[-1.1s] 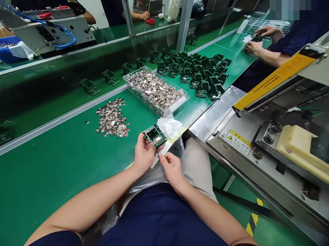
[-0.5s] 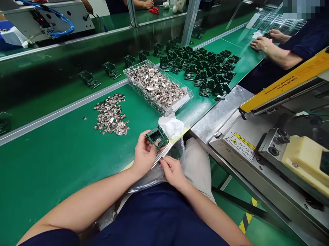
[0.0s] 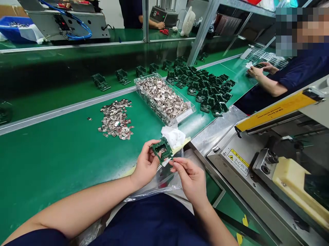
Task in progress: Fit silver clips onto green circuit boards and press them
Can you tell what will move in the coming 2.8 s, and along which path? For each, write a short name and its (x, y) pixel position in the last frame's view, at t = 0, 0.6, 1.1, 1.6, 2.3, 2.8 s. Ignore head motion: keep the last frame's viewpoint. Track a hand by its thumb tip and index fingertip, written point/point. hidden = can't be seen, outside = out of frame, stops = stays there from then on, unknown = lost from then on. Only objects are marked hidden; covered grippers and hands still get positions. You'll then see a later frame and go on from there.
green circuit board: (162, 150) (163, 153) (165, 153) (172, 158) outside outside
green circuit board: (317, 189) (317, 189) (317, 189) (317, 189) outside outside
left hand: (162, 152)/(158, 143) (160, 157)/(159, 146) (161, 157)/(160, 146) (169, 161)/(168, 148) outside outside
right hand: (175, 163)/(172, 160) (163, 155)/(163, 156) (164, 155)/(165, 157) (182, 167)/(192, 147) outside outside

